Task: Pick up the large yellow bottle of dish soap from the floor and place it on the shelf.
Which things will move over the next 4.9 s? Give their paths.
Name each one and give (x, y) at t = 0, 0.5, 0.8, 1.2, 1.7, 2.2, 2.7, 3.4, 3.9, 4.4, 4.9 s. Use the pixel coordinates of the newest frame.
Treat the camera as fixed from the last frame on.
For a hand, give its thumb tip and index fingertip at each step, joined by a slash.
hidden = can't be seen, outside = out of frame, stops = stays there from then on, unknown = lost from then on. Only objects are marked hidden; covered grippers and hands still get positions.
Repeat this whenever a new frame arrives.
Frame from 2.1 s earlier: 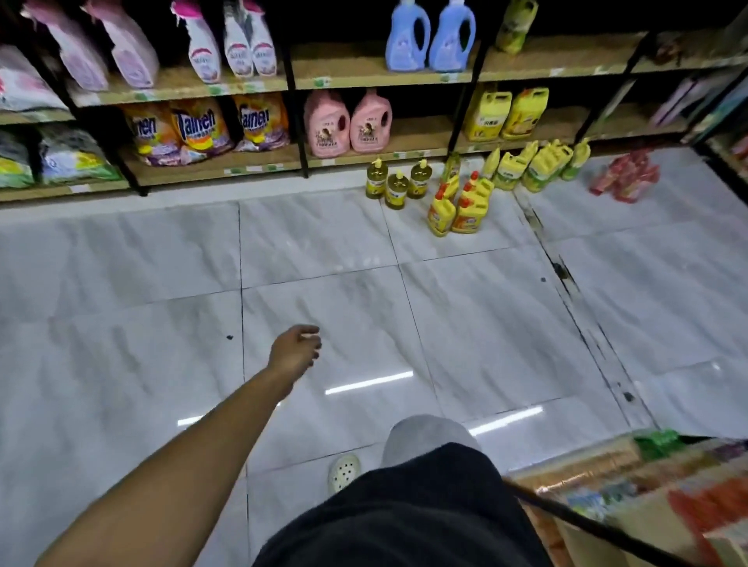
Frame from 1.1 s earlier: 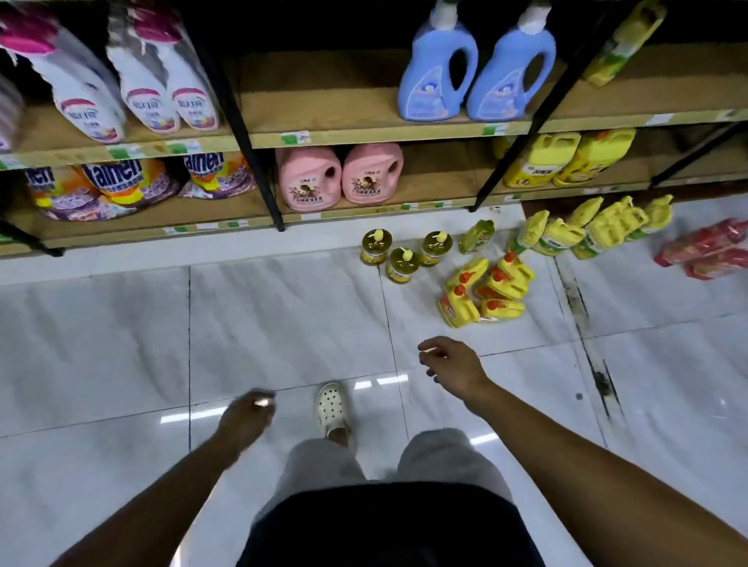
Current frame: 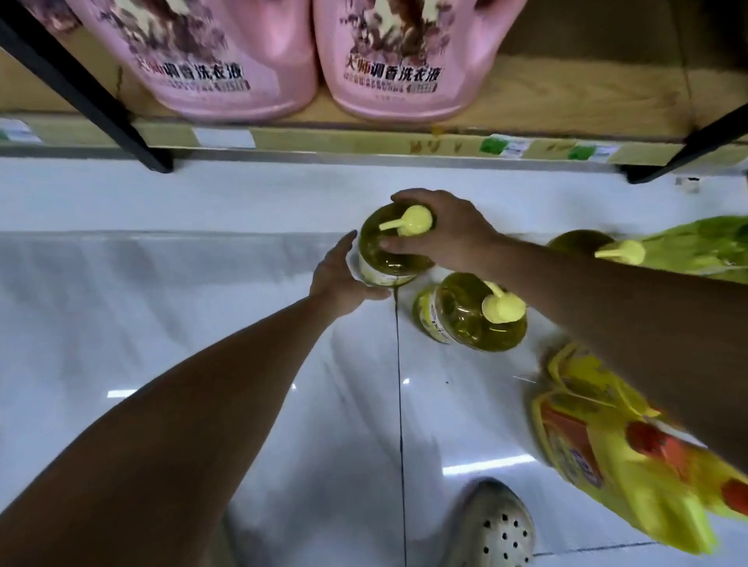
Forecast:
large yellow pump bottle of dish soap: (393, 246) (398, 235) (407, 169) hidden hidden hidden hidden hidden hidden hidden hidden
left hand: (394, 295)/(366, 241) (404, 287)/(379, 243) (395, 275)/(372, 203) unknown
right hand: (378, 245)/(390, 200) (386, 213)/(381, 191) outside/(396, 42) unknown

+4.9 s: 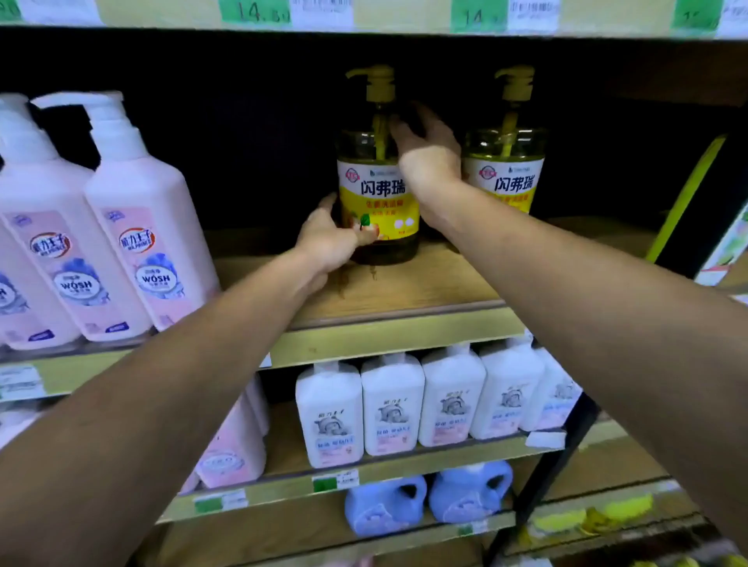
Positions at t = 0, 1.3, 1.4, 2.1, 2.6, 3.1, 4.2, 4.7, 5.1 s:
large yellow pump bottle of dish soap: (379, 187) hidden hidden hidden hidden (384, 149) stops
large yellow pump bottle of dish soap: outside outside outside outside outside outside (374, 193) (355, 211) (362, 209)
left hand: (383, 230)/(345, 196) outside outside outside outside outside/(373, 532) (394, 247)/(357, 211) (376, 276)/(352, 219) (388, 278)/(349, 224)
right hand: (390, 118)/(403, 106) outside outside outside outside (439, 417)/(432, 374) (379, 70)/(397, 90) (335, 128)/(364, 108) (349, 130)/(374, 112)

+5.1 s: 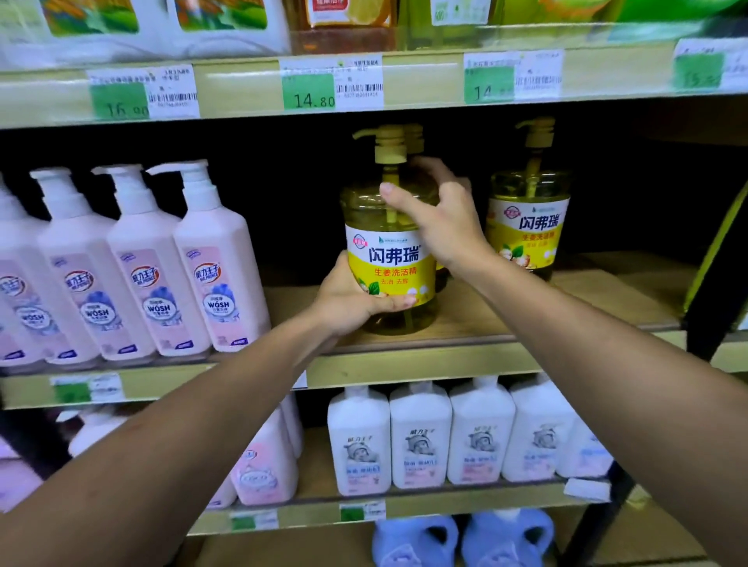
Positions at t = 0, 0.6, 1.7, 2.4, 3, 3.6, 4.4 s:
left hand: (414, 310)/(381, 259) (406, 306)/(368, 269) outside outside outside outside outside/(446, 553)
right hand: (380, 183)/(403, 165) (405, 197)/(434, 173) outside outside outside outside (419, 547)/(586, 300)

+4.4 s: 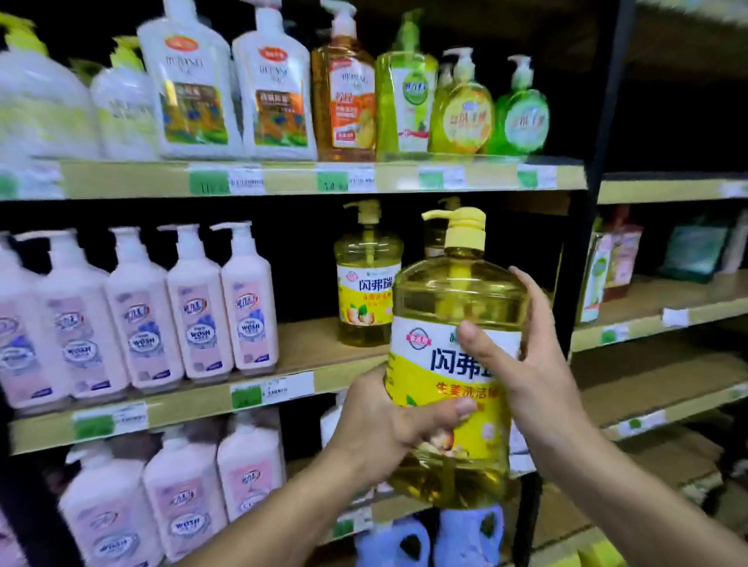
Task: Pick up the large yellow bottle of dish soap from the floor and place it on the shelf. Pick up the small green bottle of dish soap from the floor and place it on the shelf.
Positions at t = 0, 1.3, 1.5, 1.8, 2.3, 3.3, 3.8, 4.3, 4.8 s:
large yellow pump bottle of dish soap: (456, 372) (445, 277) stops
left hand: (468, 419)/(461, 393) (455, 292)/(428, 268) (453, 292)/(422, 267) (445, 306)/(415, 276) (456, 417)/(461, 407) outside outside outside outside
right hand: (468, 327)/(498, 267) (450, 261)/(462, 226) (449, 260)/(461, 226) (447, 261)/(472, 229) (479, 386)/(481, 384) outside outside outside outside

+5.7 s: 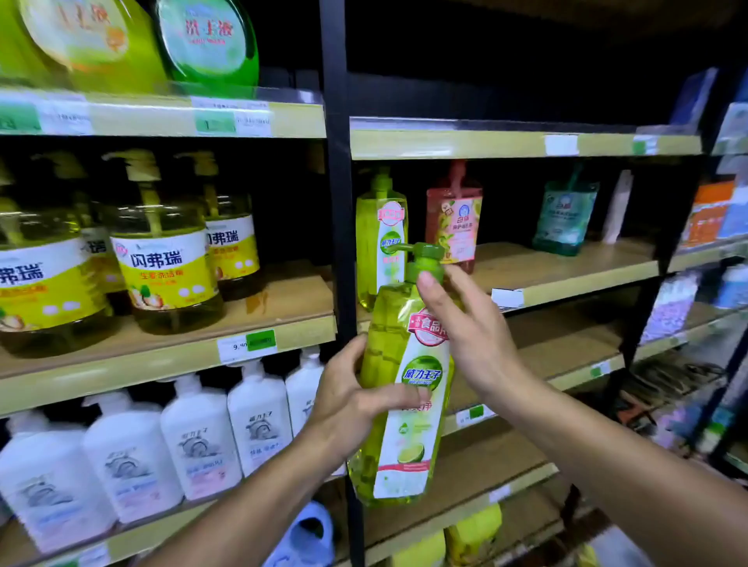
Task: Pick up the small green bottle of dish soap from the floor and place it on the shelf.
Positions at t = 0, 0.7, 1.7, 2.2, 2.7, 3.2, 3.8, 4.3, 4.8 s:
large yellow pump bottle of dish soap: (41, 275) (41, 275) (41, 275) (41, 275) (32, 273) (52, 275) (56, 275) (38, 275) (51, 276)
large yellow pump bottle of dish soap: (165, 260) (165, 260) (165, 260) (165, 260) (165, 258) (165, 259) (168, 257) (187, 260) (193, 259)
small green bottle of dish soap: (404, 380) (455, 265) (430, 241) (422, 239) stops
left hand: (426, 404)/(412, 351) (446, 310)/(420, 263) (332, 309)/(330, 288) (43, 262)/(5, 257) (43, 289)/outside (68, 302)/(11, 267) (54, 308)/(14, 266) (0, 301)/outside (39, 311)/(17, 262)
right hand: (419, 277)/(410, 279) (428, 222)/(465, 179) (417, 210)/(447, 194) (346, 281)/(343, 263) (122, 253)/(176, 198) (142, 272)/(171, 207) (100, 258)/(193, 191) (128, 270)/(211, 194) (138, 269)/(219, 190)

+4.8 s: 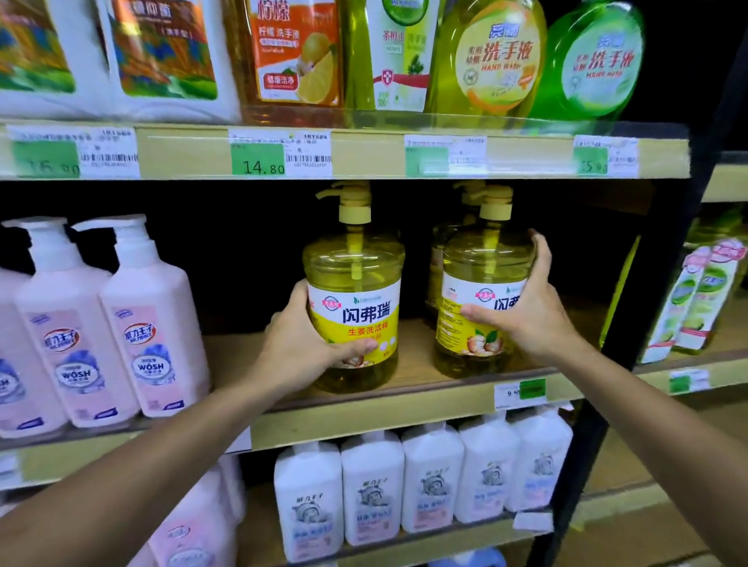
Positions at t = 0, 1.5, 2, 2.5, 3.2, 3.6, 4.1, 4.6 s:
large yellow pump bottle of dish soap: (392, 273) (392, 273) (392, 273) (340, 281) (347, 284) (352, 271) hidden hidden
large yellow pump bottle of dish soap: (354, 306) (398, 306) (399, 308) (399, 308) (399, 308) (399, 308) (402, 306) (412, 283)
left hand: (379, 350)/(334, 292) (426, 351)/(379, 292) (350, 270)/(355, 279) (355, 280)/(342, 246) (354, 282)/(345, 257) (347, 272)/(355, 280) (421, 310)/(355, 259) (514, 320)/(526, 262)
right hand: (460, 311)/(529, 228) (464, 310)/(541, 229) (468, 306)/(545, 228) (469, 306)/(541, 229) (464, 309)/(540, 228) (518, 275)/(546, 234) (531, 262)/(505, 273) (507, 255)/(508, 244)

